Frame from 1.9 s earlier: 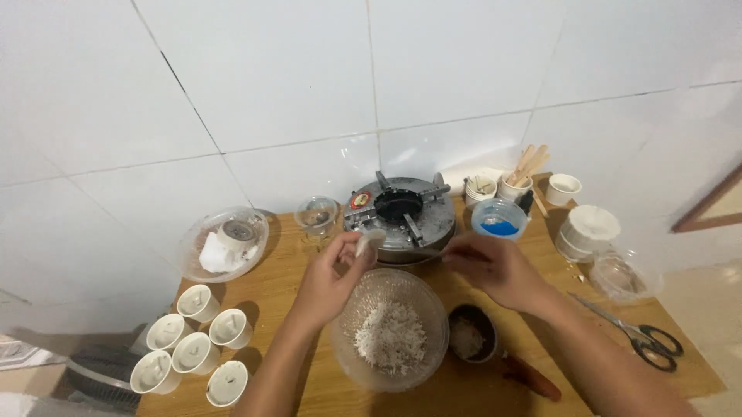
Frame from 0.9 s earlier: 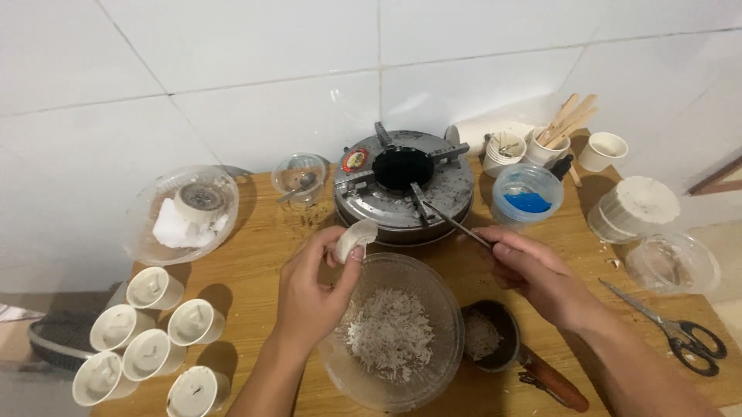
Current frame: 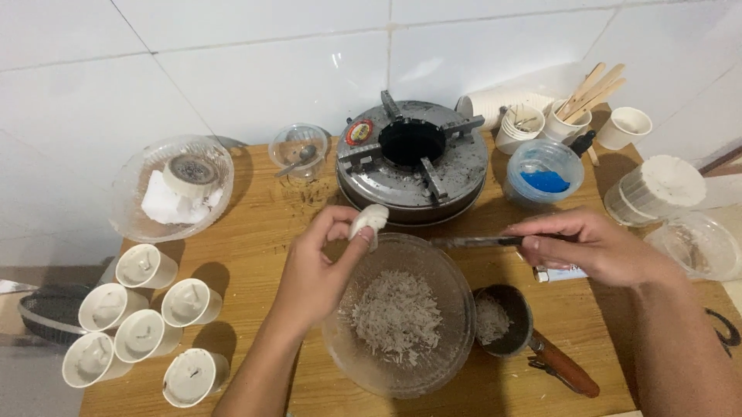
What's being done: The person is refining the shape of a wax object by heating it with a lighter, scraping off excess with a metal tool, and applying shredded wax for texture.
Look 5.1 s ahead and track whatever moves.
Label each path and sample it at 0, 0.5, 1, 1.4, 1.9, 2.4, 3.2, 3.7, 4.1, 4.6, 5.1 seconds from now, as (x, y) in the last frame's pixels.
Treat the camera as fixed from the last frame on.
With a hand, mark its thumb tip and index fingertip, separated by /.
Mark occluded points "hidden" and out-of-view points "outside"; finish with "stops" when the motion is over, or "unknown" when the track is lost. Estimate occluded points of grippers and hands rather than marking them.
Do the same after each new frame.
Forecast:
white wax piece: (370, 222) (383, 237) (382, 236) (381, 237) (379, 236) (380, 236) (379, 238) (382, 231) (368, 238) (378, 239) (379, 239)
thin metal craft knife: (501, 241) (501, 258) (506, 256) (516, 255) (516, 250) (493, 252) (515, 242) (511, 246) (507, 249) (503, 252) (515, 251)
left hand: (371, 234)/(369, 225) (383, 256)/(377, 236) (384, 257)/(377, 235) (383, 258)/(376, 235) (379, 256)/(373, 234) (381, 258)/(375, 232) (380, 259)/(374, 231) (381, 252)/(372, 242) (367, 260)/(366, 244) (378, 253)/(371, 239) (380, 256)/(374, 234)
right hand: (532, 249)/(502, 236) (518, 257)/(497, 255) (527, 258)/(504, 249) (537, 258)/(515, 246) (530, 262)/(509, 249) (508, 249)/(491, 246) (534, 238)/(517, 233) unknown

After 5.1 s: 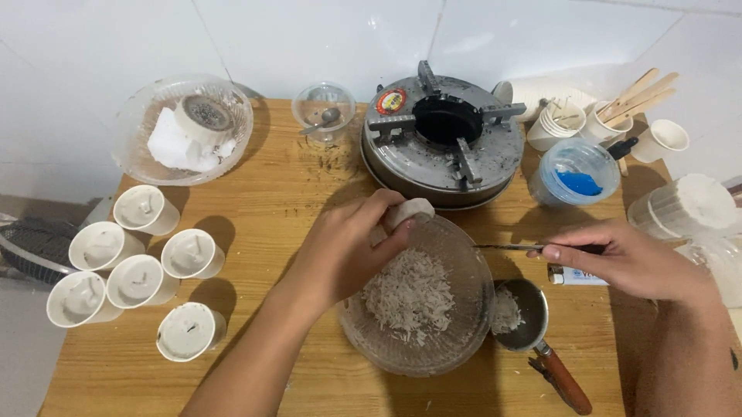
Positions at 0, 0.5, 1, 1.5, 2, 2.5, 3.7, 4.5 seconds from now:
thin metal craft knife: (538, 248) (540, 241) (521, 240) (518, 236) (524, 236) (536, 230) (519, 242) (531, 239)
right hand: (549, 256)/(535, 270) (558, 246)/(538, 247) (534, 248)/(517, 234) (530, 244)/(513, 231) (537, 243)/(519, 230) (550, 239)/(532, 224) (529, 249)/(526, 250) (542, 251)/(539, 255)

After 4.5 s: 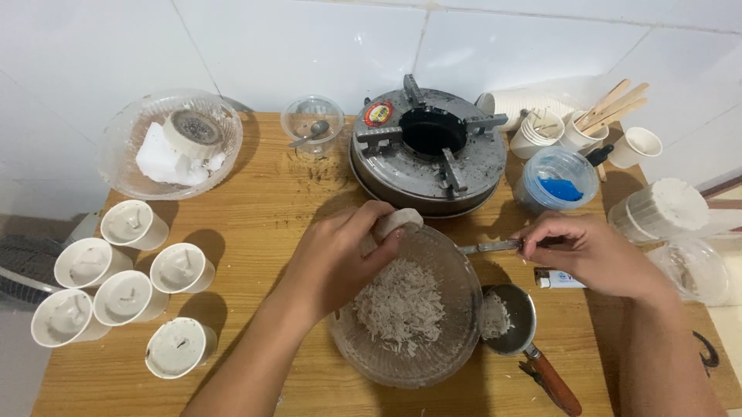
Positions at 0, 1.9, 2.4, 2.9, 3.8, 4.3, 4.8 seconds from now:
white wax piece: (398, 222) (368, 218) (357, 197) (353, 175) (354, 182) stops
thin metal craft knife: (516, 244) hidden hidden hidden (517, 216) (511, 227) (505, 231)
left hand: (395, 241)/(393, 215) (365, 234)/(367, 219) (339, 217)/(362, 194) (337, 194)/(361, 177) (353, 193)/(354, 182) stops

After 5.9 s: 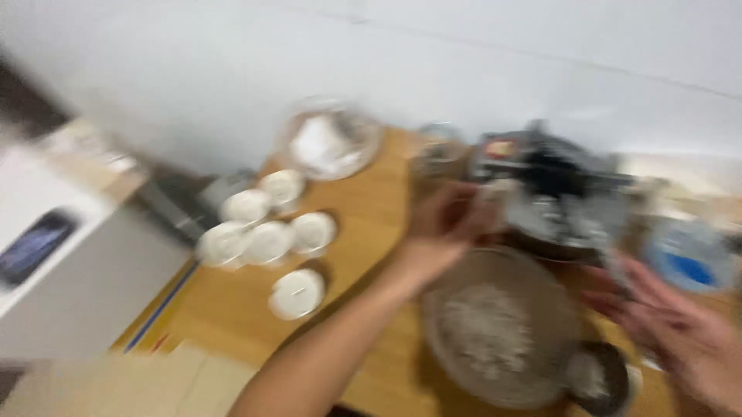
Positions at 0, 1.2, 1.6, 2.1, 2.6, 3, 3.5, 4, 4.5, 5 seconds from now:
white wax piece: (496, 199) (496, 194) (493, 190) (495, 193) (495, 190) (499, 193) (500, 205) (502, 211) (502, 210) (516, 229)
thin metal craft knife: (620, 278) (633, 271) (658, 279) (629, 206) (598, 188) (634, 219) (569, 204) (542, 220) (545, 214) (544, 221)
left hand: (491, 209)/(485, 200) (490, 206)/(492, 197) (494, 203)/(494, 192) (497, 207)/(493, 191) (485, 190)/(497, 180) (492, 195)/(509, 186) (492, 201)/(512, 199) (495, 203)/(515, 185) (494, 203)/(509, 187) (514, 221)/(524, 219)
right hand: (623, 305)/(616, 263) (640, 267)/(619, 267) (673, 290)/(638, 263) (624, 238)/(645, 201) (605, 218)/(578, 204) (658, 221)/(600, 202) (584, 229)/(566, 202) (571, 215)/(528, 219) (575, 213)/(534, 230) (566, 222)/(552, 268)

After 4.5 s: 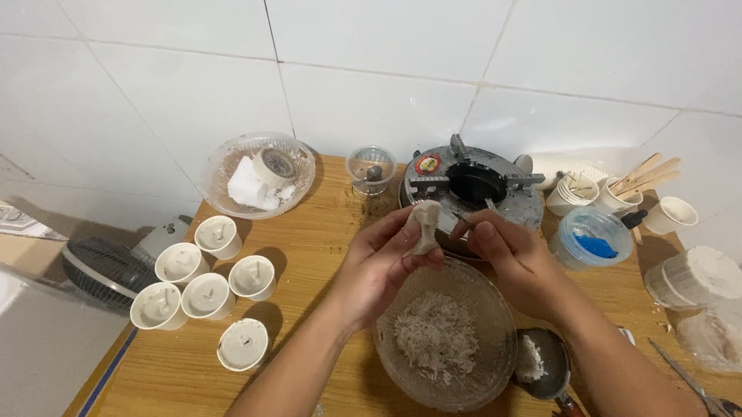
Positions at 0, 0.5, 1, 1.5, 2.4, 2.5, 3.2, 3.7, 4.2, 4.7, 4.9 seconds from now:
white wax piece: (424, 227) (437, 244) (437, 245) (429, 242) (423, 249) (423, 249) (423, 251) (422, 243) (422, 242) (419, 256) (427, 249)
thin metal craft knife: (464, 224) (465, 230) (461, 239) (450, 247) (448, 254) (447, 254) (446, 257) (442, 247) (441, 248) (475, 248) (477, 244)
left hand: (415, 223)/(428, 204) (433, 238)/(444, 233) (431, 239)/(433, 224) (412, 226)/(431, 222) (405, 226)/(448, 229) (407, 225)/(449, 230) (411, 225)/(450, 238) (400, 221)/(446, 217) (406, 220)/(443, 220) (415, 217)/(439, 239) (417, 230)/(447, 236)
right hand: (486, 220)/(458, 240) (482, 228)/(480, 272) (477, 239)/(466, 262) (457, 244)/(450, 273) (459, 253)/(475, 285) (457, 253)/(474, 286) (454, 257)/(470, 282) (452, 250)/(434, 245) (457, 251)/(441, 248) (437, 257)/(439, 263) (438, 245)/(442, 267)

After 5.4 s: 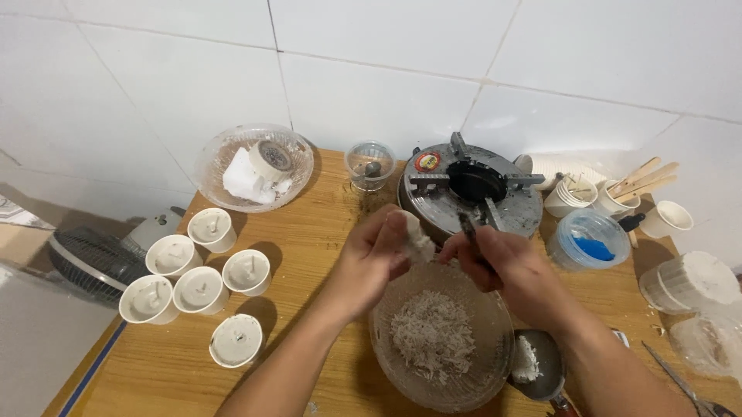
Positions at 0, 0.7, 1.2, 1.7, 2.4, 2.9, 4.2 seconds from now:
white wax piece: (416, 239) (407, 249) (413, 259) (418, 265) (415, 267) (418, 268) (420, 274)
thin metal craft knife: (475, 243) (434, 275) (438, 282) (448, 283) (454, 283) (460, 282) (465, 278)
left hand: (398, 210)/(425, 232) (386, 205)/(422, 255) (392, 216)/(422, 262) (397, 221)/(428, 263) (389, 224)/(423, 260) (397, 225)/(425, 265) (395, 229)/(431, 263)
right hand: (481, 225)/(445, 258) (444, 277)/(438, 255) (433, 292)/(429, 225) (435, 292)/(426, 229) (436, 291)/(426, 232) (437, 292)/(424, 230) (438, 278)/(421, 230)

